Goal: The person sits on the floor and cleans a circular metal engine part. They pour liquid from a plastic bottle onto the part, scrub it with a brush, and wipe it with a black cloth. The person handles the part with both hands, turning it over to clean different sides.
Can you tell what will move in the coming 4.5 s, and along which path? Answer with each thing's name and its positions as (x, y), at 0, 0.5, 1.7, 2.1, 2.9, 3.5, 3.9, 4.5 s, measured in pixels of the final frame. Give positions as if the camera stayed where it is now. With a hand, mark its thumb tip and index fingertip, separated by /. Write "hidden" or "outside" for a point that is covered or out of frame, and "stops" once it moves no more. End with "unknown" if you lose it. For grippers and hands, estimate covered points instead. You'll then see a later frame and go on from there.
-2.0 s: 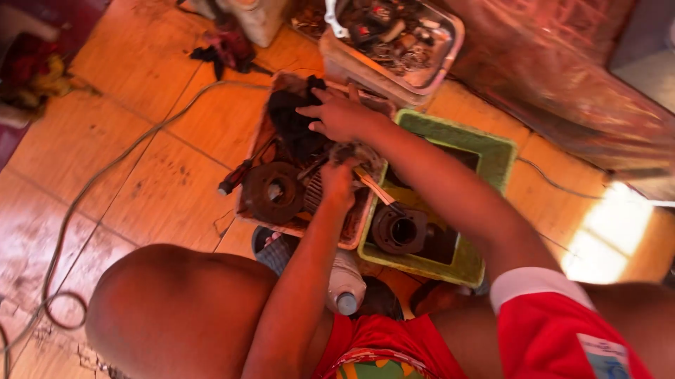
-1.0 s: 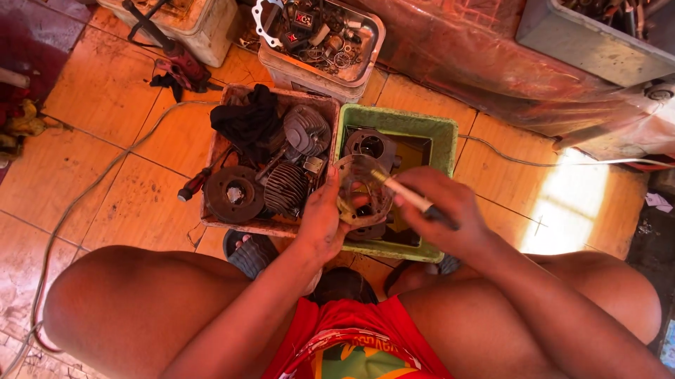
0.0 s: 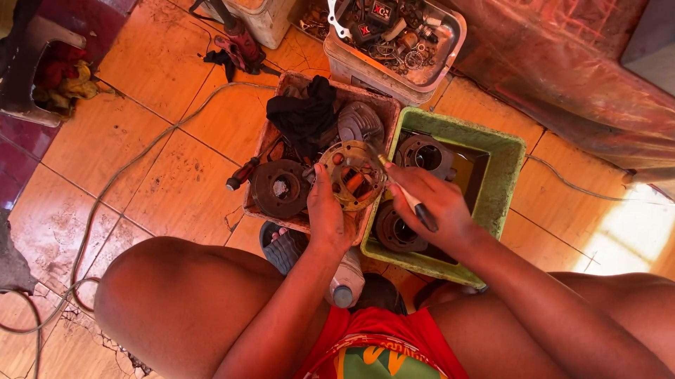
round perforated metal engine plate: (352, 175) (344, 181) (347, 178) (345, 185) (352, 184) (350, 172) (351, 174) (336, 182)
wooden paintbrush with black tip: (407, 196) (390, 182) (372, 189) (376, 187) (389, 176) (379, 189) (390, 178) (391, 193)
left hand: (318, 164)/(341, 159) (315, 173)/(339, 168) (318, 180)/(340, 175) (317, 182)/(335, 177) (322, 182)/(342, 176) (330, 180)/(350, 176) (329, 182)/(346, 176) (311, 178)/(322, 170)
right hand: (389, 188)/(382, 173) (381, 182)/(371, 166) (368, 185)/(354, 176) (380, 184)/(366, 185) (378, 176)/(367, 163) (371, 188)/(360, 179) (384, 176)/(369, 169) (387, 184)/(376, 188)

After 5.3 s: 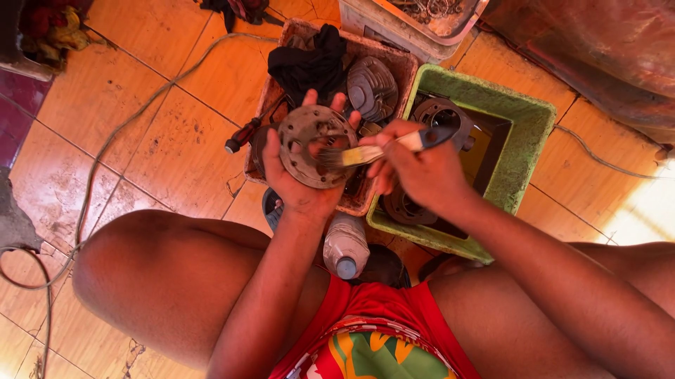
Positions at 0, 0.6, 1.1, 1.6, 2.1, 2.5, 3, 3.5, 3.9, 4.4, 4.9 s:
round perforated metal engine plate: (316, 146) (351, 168) (354, 170) (347, 171) (341, 160) (367, 178) (363, 167) (383, 182) (384, 179) (388, 180) (386, 184)
wooden paintbrush with black tip: (385, 148) (387, 180) (396, 160) (385, 178) (406, 181) (413, 176) (425, 194) (422, 217) (441, 200) (444, 215) (440, 243)
left hand: (272, 128)/(310, 93) (314, 146)/(354, 126) (309, 136)/(357, 132) (313, 150)/(340, 124) (305, 144)/(330, 113) (328, 152)/(374, 133) (328, 149)/(364, 120) (346, 154)/(389, 130) (349, 154)/(389, 128) (362, 156)/(396, 130) (357, 163)/(396, 135)
right hand: (381, 139)/(365, 144) (378, 173)/(366, 161) (383, 159)/(373, 146) (383, 169)/(367, 164) (389, 174)/(380, 171) (403, 165)/(386, 166) (414, 190)/(406, 196) (403, 206)/(391, 204) (427, 196)/(413, 186) (424, 212)/(415, 194) (428, 247)/(419, 221)

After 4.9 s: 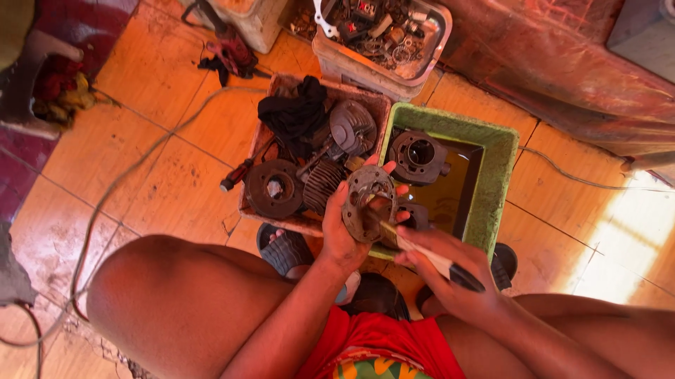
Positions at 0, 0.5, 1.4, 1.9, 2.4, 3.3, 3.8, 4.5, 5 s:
round perforated metal engine plate: (369, 203) (379, 223) (339, 260) (345, 256) (353, 261) (388, 227) (374, 224) (372, 222) (378, 239)
wooden paintbrush with black tip: (420, 251) (439, 253) (406, 349) (407, 340) (418, 323) (453, 274) (466, 292) (450, 290) (422, 318)
left hand: (341, 185)/(376, 160) (352, 196)/(386, 175) (302, 233)/(353, 202) (311, 227)/(355, 199) (314, 238)/(356, 200) (358, 213)/(403, 178) (346, 212)/(371, 181) (340, 213)/(367, 183) (343, 223)/(381, 197)
right hand: (410, 255)/(399, 232) (429, 257)/(422, 231) (402, 351)/(404, 310) (404, 349)/(408, 307) (414, 328)/(411, 291) (451, 280)/(443, 253) (461, 294)/(454, 266) (449, 289)/(438, 272) (422, 316)/(410, 293)

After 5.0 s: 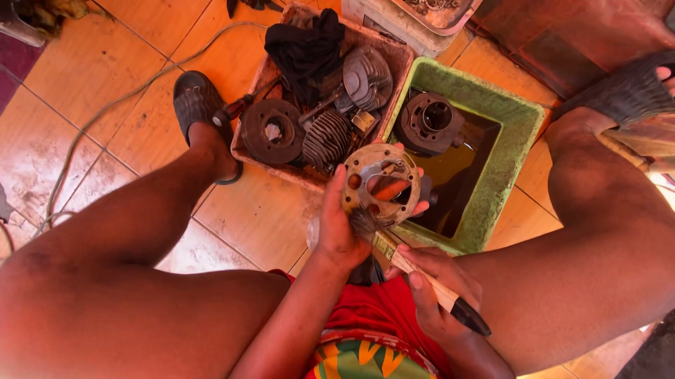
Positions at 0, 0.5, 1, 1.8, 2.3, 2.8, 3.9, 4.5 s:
round perforated metal engine plate: (380, 186) (380, 185) (375, 136) (355, 146) (343, 140) (339, 153) (323, 148) (323, 147)
wooden paintbrush with black tip: (417, 273) (438, 215) (441, 162) (415, 139) (431, 162) (422, 144) (384, 185) (381, 191)
left hand: (344, 163)/(390, 142) (350, 160)/(389, 145) (336, 100)/(390, 110) (310, 128)/(362, 118) (299, 129)/(321, 106) (349, 135)/(372, 114) (304, 138)/(317, 84) (294, 140)/(315, 88)
right hand: (417, 270)/(408, 246) (429, 219)/(429, 193) (418, 168)/(406, 142) (399, 144)/(390, 123) (410, 159)/(399, 155) (404, 152)/(391, 130) (368, 181)/(360, 168) (365, 185)/(351, 178)

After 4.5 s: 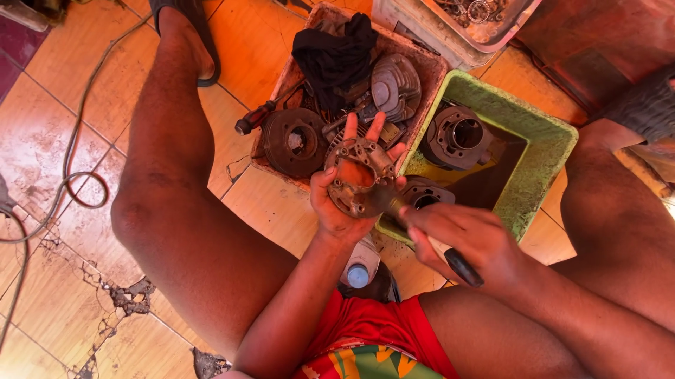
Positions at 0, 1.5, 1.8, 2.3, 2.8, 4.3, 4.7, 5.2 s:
round perforated metal engine plate: (360, 178) (385, 185) (371, 177) (372, 183) (358, 175) (310, 156) (318, 152) (336, 150)
wooden paintbrush with black tip: (430, 239) (463, 207) (486, 204) (494, 203) (444, 217) (447, 168) (392, 140) (377, 121)
left hand: (332, 171)/(353, 113) (347, 164)/(401, 123) (319, 161)/(380, 112) (325, 157)/(375, 109) (321, 150)/(351, 105) (265, 146)/(293, 113) (279, 145)/(301, 113) (300, 144)/(320, 113)
right hand: (414, 232)/(398, 222) (432, 204)/(416, 177) (441, 204)/(430, 179) (454, 197)/(440, 186) (424, 213)/(410, 203) (435, 164)/(431, 150) (396, 156)/(384, 139) (385, 166)/(381, 136)

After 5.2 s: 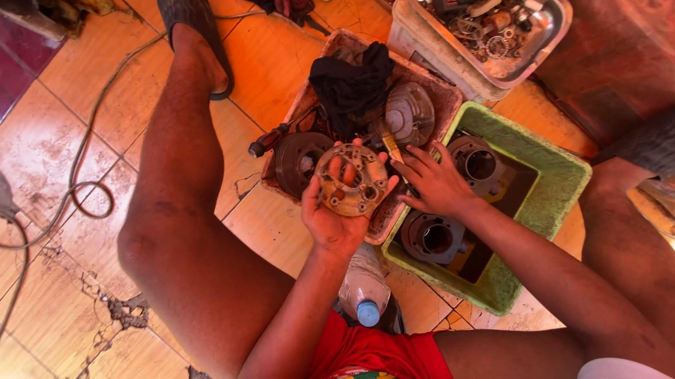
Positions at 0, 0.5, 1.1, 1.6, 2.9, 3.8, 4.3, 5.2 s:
round perforated metal engine plate: (351, 180) (354, 177) (358, 182) (406, 217) (444, 281) (552, 238) (528, 239) (482, 285)
wooden paintbrush with black tip: (394, 154) (403, 159) (406, 165) stops
black cloth rag: (350, 84) (350, 84) (346, 94) (649, 197) (504, 287) (596, 316) (577, 317) (566, 326)
left hand: (317, 173)/(337, 142) (325, 174)/(343, 143) (330, 181)/(347, 160) (361, 191)/(410, 169) (439, 243)/(471, 198) (445, 266)/(456, 267) (392, 251)/(436, 261) (472, 294)/(461, 287)
right hand: (397, 192)/(395, 163) (401, 177)/(398, 151) (359, 87)/(368, 69) outside (466, 300)/(458, 236) (671, 264)/(602, 205) (611, 261)/(561, 218) (525, 288)/(522, 232)

